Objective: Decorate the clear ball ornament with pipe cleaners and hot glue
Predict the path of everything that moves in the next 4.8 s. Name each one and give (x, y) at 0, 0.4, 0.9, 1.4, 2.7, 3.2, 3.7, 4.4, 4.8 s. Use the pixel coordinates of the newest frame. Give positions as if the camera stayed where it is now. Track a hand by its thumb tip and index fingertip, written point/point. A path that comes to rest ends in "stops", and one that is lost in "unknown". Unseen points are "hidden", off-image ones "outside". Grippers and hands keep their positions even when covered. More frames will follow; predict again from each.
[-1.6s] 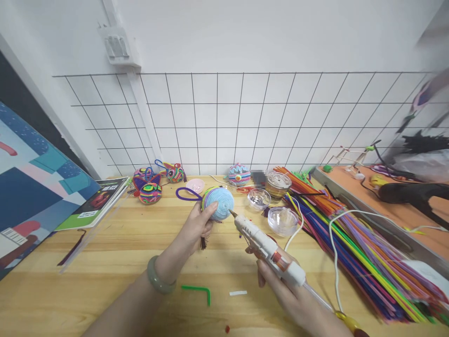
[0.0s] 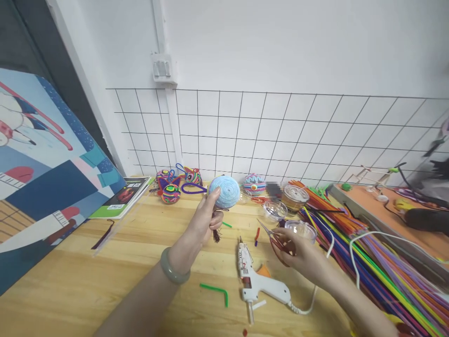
light blue pipe-cleaner ball ornament with purple loop and tassel: (224, 192) (227, 194) (229, 195) (233, 197) (234, 198) (235, 198) (237, 198) (228, 192) (228, 193)
red-handled scissors: (278, 239) (262, 253) (256, 247) (262, 239) (270, 235) (267, 238) (269, 239) (262, 233) (265, 235)
left hand: (223, 189)/(221, 201) (226, 191)/(224, 203) (227, 192)/(227, 203) (231, 195)/(229, 203) (244, 206)/(237, 201) unknown
right hand: (276, 247)/(270, 239) (259, 256)/(248, 239) (252, 248)/(240, 233) (261, 241)/(251, 226) (271, 244)/(259, 226) (269, 242)/(257, 225) (270, 243)/(258, 226) (261, 235)/(249, 222) (266, 236)/(252, 222)

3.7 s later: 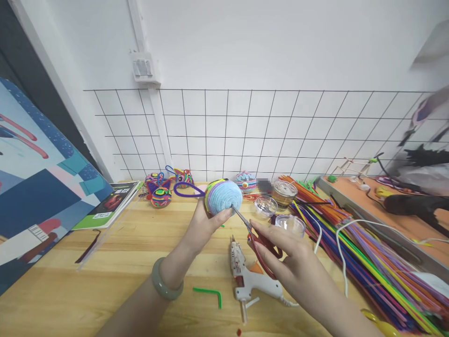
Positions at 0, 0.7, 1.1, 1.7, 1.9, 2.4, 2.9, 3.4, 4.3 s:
light blue pipe-cleaner ball ornament with purple loop and tassel: (224, 198) (215, 193) stops
left hand: (234, 210)/(224, 199) (225, 204)/(214, 190) (225, 206)/(213, 195) (223, 203)/(214, 196) (224, 204)/(213, 192) stops
right hand: (258, 241)/(246, 225) (248, 234)/(237, 222) (252, 235)/(240, 222) (249, 237)/(236, 224) (248, 238)/(235, 225) (244, 236)/(230, 234) (254, 228)/(254, 245) (251, 229)/(241, 237) (250, 227)/(251, 243)

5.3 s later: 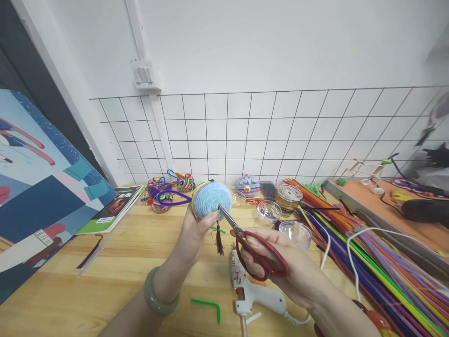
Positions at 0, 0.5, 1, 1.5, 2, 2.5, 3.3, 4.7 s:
light blue pipe-cleaner ball ornament with purple loop and tassel: (212, 201) (213, 201) (213, 202) (215, 203) (220, 208) (222, 211) (209, 200) (208, 201)
white hot glue gun: (244, 290) (244, 290) (244, 290) (244, 290) (244, 290) (244, 290) (244, 290) (275, 253)
red-handled scissors: (250, 243) (249, 243) (250, 243) (252, 242) (255, 243) (258, 245) (272, 228) hidden
left hand: (218, 210)/(211, 193) (218, 210)/(211, 191) (218, 210)/(213, 197) (219, 211)/(217, 197) (218, 213)/(225, 208) (218, 216)/(228, 209) (211, 206)/(209, 194) (211, 205)/(205, 194)
right hand: (245, 237)/(244, 253) (245, 236)/(242, 252) (244, 236)/(241, 250) (250, 236)/(246, 248) (253, 237)/(244, 244) (255, 237)/(260, 257) (265, 229)/(265, 231) (266, 264)/(260, 258)

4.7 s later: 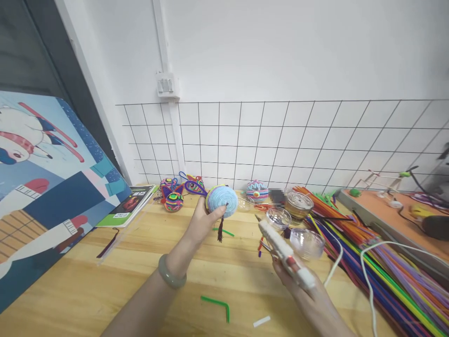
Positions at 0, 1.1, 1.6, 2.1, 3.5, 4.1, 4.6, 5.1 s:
light blue pipe-cleaner ball ornament with purple loop and tassel: (222, 202) (240, 217) stops
white hot glue gun: (286, 256) (293, 264) stops
left hand: (226, 205)/(218, 195) (246, 225)/(233, 203) (246, 224)/(233, 202) (247, 224)/(232, 201) (247, 225)/(235, 205) stops
right hand: (277, 266)/(270, 261) (281, 281)/(278, 276) (283, 279)/(280, 275) (282, 280)/(278, 275) (283, 279)/(281, 281) (282, 281)/(281, 281) (283, 280)/(280, 278) (282, 281)/(280, 282)

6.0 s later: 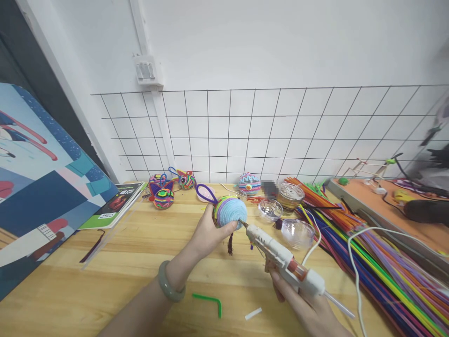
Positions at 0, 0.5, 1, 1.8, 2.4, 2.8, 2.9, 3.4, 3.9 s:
light blue pipe-cleaner ball ornament with purple loop and tassel: (230, 213) (230, 213) (227, 212) (231, 213) (220, 207) (208, 197) (208, 196) (212, 198) (220, 207)
white hot glue gun: (284, 259) (287, 259) (290, 260) (285, 259) (294, 258) (257, 259) (250, 269) (245, 277) (239, 284)
left hand: (237, 221)/(227, 202) (237, 221)/(226, 202) (233, 215)/(225, 200) (237, 221)/(227, 204) (224, 209)/(217, 195) (208, 197)/(208, 192) (205, 196)/(208, 191) (203, 204)/(208, 188) (201, 212)/(215, 194)
right hand: (273, 275)/(272, 277) (274, 273)/(271, 274) (275, 277)/(267, 265) (272, 276)/(269, 270) (276, 273)/(271, 271) (259, 264)/(257, 268) (256, 272)/(253, 272) (262, 291)/(249, 268) (247, 247)/(250, 207)

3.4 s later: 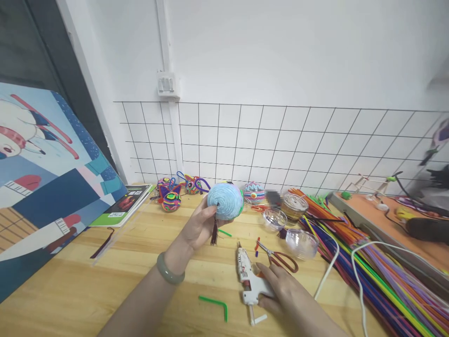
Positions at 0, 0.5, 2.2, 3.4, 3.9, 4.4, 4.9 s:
light blue pipe-cleaner ball ornament with purple loop and tassel: (225, 201) (233, 210) (169, 173) (197, 181) (206, 186) (202, 184) (205, 186)
left hand: (217, 206)/(220, 192) (217, 213)/(227, 198) (155, 179)/(173, 170) (182, 185)/(195, 178) (193, 190)/(200, 183) (189, 187)/(194, 183) unknown
right hand: (267, 298)/(254, 274) (257, 249)/(260, 212) (293, 277)/(312, 303) (294, 191)/(291, 196) (206, 213)/(206, 209) (272, 189)/(268, 200) (336, 183)/(340, 192)

